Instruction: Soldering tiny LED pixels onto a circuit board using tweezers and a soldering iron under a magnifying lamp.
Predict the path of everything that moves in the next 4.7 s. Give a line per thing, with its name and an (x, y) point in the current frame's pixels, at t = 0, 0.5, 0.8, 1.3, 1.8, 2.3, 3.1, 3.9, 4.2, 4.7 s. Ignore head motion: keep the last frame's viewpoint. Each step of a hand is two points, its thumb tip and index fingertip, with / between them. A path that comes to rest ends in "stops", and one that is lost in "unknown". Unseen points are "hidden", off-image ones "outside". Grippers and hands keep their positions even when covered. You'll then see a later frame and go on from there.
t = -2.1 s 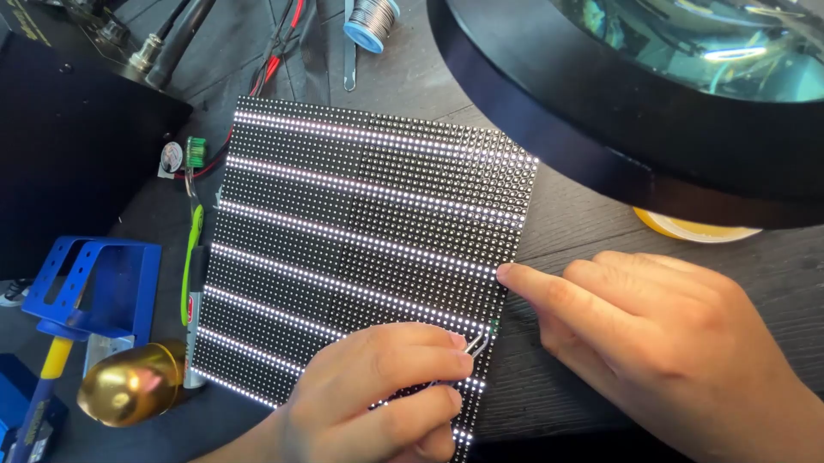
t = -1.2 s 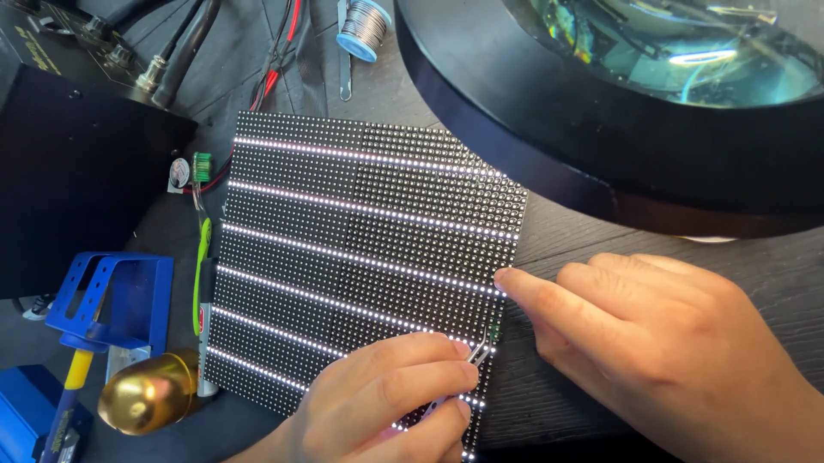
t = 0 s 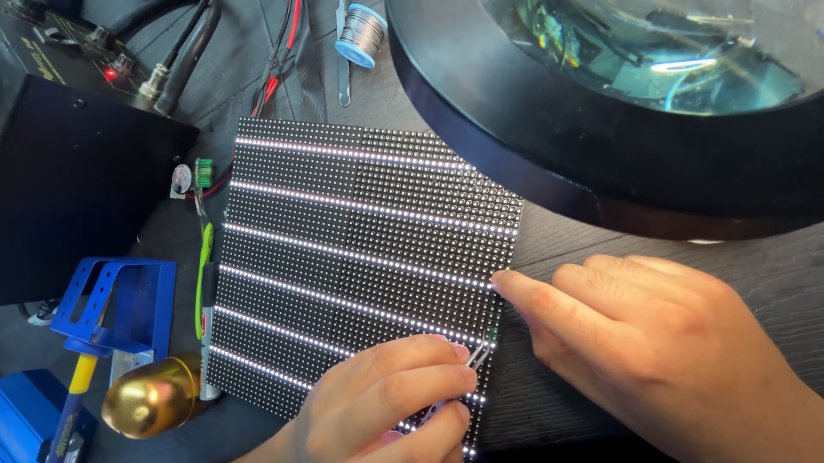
curved metal tweezers: (448, 388) (450, 386) (451, 389) (451, 387) (449, 385) (410, 390) (402, 369) (401, 360) (404, 361) (406, 367)
left hand: (465, 437)/(459, 408) (465, 439)/(456, 413) (468, 440)/(457, 412) (467, 434)/(458, 409) (466, 442)/(462, 407) (433, 383)/(432, 385) (438, 358)/(433, 363) (438, 348)/(429, 351) (442, 353)/(431, 356) (441, 356)/(437, 360)

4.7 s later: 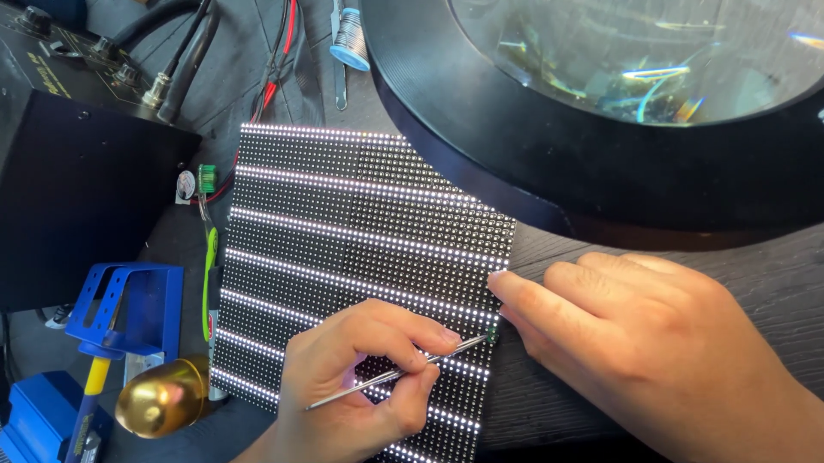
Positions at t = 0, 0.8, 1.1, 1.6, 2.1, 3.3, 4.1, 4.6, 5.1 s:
curved metal tweezers: (397, 373) (395, 378) (397, 379) (390, 397) (444, 388) (460, 395) stops
left hand: (433, 361)/(426, 367) (431, 366)/(420, 373) (433, 370)/(424, 375) (428, 392)/(409, 391) (448, 421)/(441, 417) (471, 424)/(454, 425) (473, 428)/(461, 423) (470, 425)/(461, 424) (474, 435)/(463, 418)
right hand: (522, 321)/(510, 281) (525, 314)/(511, 282) (523, 316)/(510, 285) (507, 364)/(510, 339) (525, 289)/(559, 297) (539, 306)/(514, 261) stops

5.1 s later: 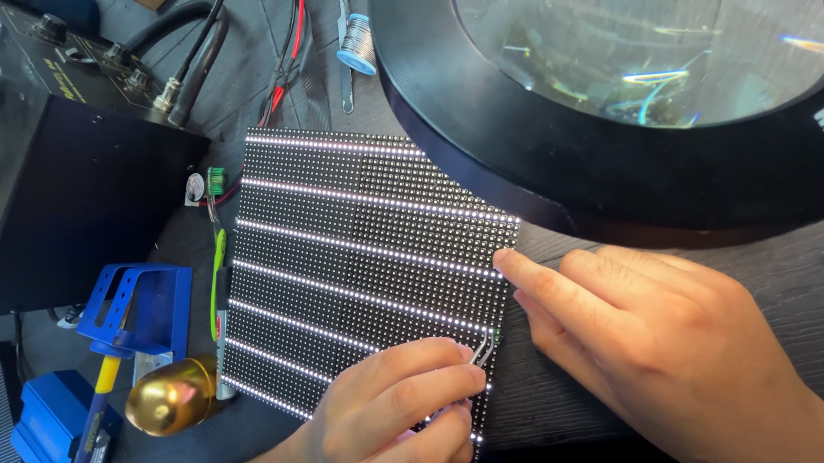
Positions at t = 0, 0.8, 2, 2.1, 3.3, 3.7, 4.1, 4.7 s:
curved metal tweezers: (455, 388) (449, 391) (439, 401) (441, 400) (328, 394) (287, 443) outside outside
round tub of yellow flux: hidden hidden (709, 241) (709, 241) (709, 241) (698, 234) (541, 339) (476, 368)
left hand: (470, 424)/(460, 408) (462, 428)/(461, 410) (450, 425)/(433, 402) (449, 430)/(425, 407) (386, 387)/(377, 377) outside/(363, 439) outside/(427, 445) outside/(425, 410)
right hand: (531, 297)/(514, 257) (529, 298)/(512, 258) (498, 358)/(477, 298) (535, 355)/(502, 308) (527, 350)/(654, 386) (600, 278)/(775, 209) (500, 369)/(570, 262) (459, 388)/(512, 305)

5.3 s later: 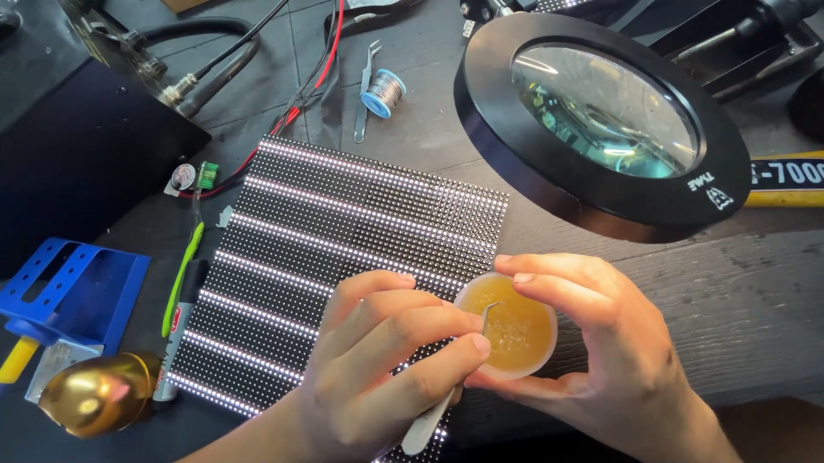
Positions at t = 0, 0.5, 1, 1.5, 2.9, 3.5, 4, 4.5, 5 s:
curved metal tweezers: (451, 383) (449, 389) (390, 382) (467, 390) (479, 370) (486, 360) stops
round tub of yellow flux: (506, 327) (505, 327) (572, 302) (611, 268) stops
left hand: (457, 370)/(475, 345) (454, 375)/(475, 354) (420, 376)/(385, 412) (479, 388)/(473, 382) (487, 391)/(470, 394) (489, 382)/(472, 386) stops
right hand: (470, 374)/(523, 286) (470, 375)/(522, 284) (533, 342)/(570, 250) (557, 360)/(610, 389) (498, 417)/(534, 446) (521, 393)/(564, 428) (519, 395)/(557, 431) stops

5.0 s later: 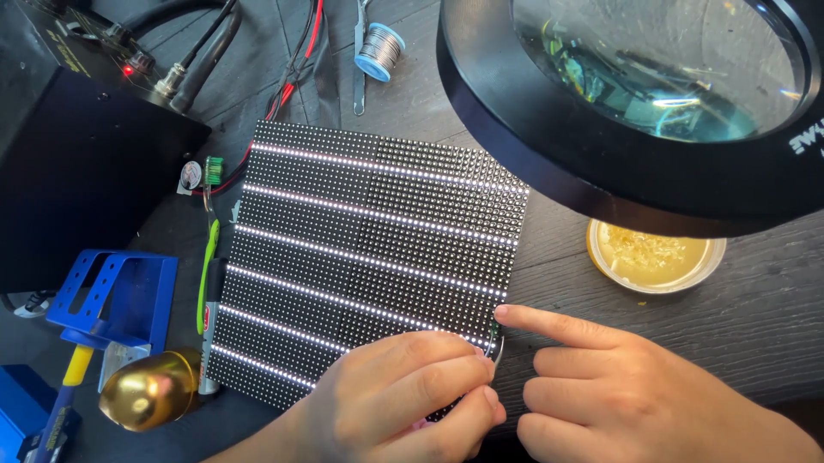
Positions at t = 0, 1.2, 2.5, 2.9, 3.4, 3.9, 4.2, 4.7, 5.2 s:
curved metal tweezers: (493, 365) (491, 362) (491, 363) (400, 367) (385, 281) (373, 262) (403, 278) (388, 273) (388, 273)
left hand: (496, 394)/(475, 401) (490, 394)/(472, 394) (491, 400)/(474, 398) (422, 360)/(423, 348) (384, 319)/(336, 278) (317, 383)/(291, 377) (346, 403)/(298, 395) outside (253, 370)/(235, 354)
right hand: (528, 405)/(578, 442) (529, 399)/(573, 435) (531, 408)/(570, 440) (527, 434)/(540, 406) (555, 421)/(571, 392) outside outside outside unknown

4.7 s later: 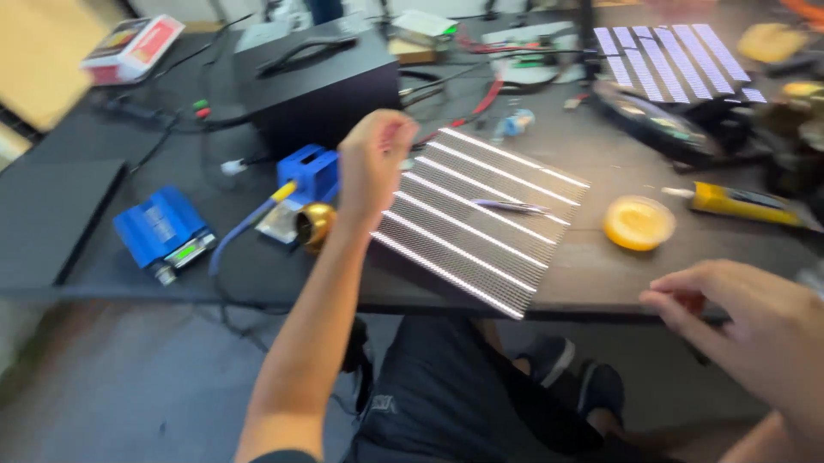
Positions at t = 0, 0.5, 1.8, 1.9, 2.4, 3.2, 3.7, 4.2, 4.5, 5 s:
small spool of copper wire: (387, 137) (387, 137) (387, 137) (387, 137) (444, 153) (588, 194) (599, 224) (587, 228) stops
left hand: (416, 126)/(416, 131) (461, 187)/(453, 179) (448, 189)/(446, 182) (411, 176)/(436, 166) (388, 133)/(402, 135) (580, 209)/(612, 178) (586, 222)/(607, 156) (583, 203)/(604, 185) (582, 200)/(583, 196) (584, 205)/(576, 205)
right hand: (649, 303)/(668, 304) outside (715, 283)/(734, 291) (674, 285)/(689, 278) (663, 294)/(679, 291) (604, 241)/(615, 194) (601, 222)/(609, 196) (588, 229)/(596, 207) (591, 232)/(598, 211) (596, 226)/(595, 203)

